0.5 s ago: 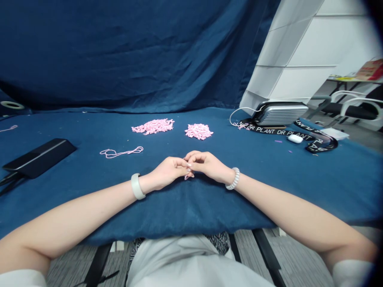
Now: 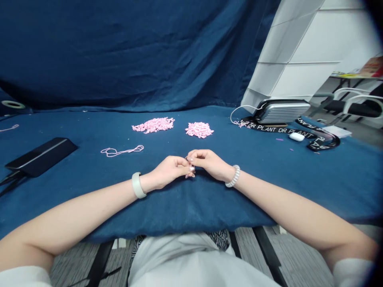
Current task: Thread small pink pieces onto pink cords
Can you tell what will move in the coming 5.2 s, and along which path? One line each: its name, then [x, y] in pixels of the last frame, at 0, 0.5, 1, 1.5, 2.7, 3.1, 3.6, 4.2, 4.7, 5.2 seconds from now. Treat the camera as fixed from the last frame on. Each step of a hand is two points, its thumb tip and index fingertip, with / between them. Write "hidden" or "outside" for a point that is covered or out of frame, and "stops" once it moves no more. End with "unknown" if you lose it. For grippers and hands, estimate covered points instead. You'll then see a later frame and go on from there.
pink cord: [191, 167] [191, 165] [191, 167] [196, 156] [197, 150] [197, 151] [196, 153] [198, 157] [200, 160] [194, 159]
left hand: [195, 170]/[192, 174] [194, 169]/[191, 174] [195, 171]/[193, 174] [194, 165]/[192, 169] [191, 163]/[192, 160] [191, 162]/[189, 160] [189, 162]/[189, 160] [193, 176]/[198, 174] [196, 194]/[209, 177] [192, 179]/[202, 162]
right hand: [188, 161]/[193, 165] [188, 155]/[194, 171] [186, 161]/[195, 170] [203, 138]/[209, 150] [208, 134]/[213, 144] [207, 135]/[212, 145] [204, 138]/[210, 146] [203, 138]/[208, 147] [200, 140]/[204, 149] [190, 153]/[196, 157]

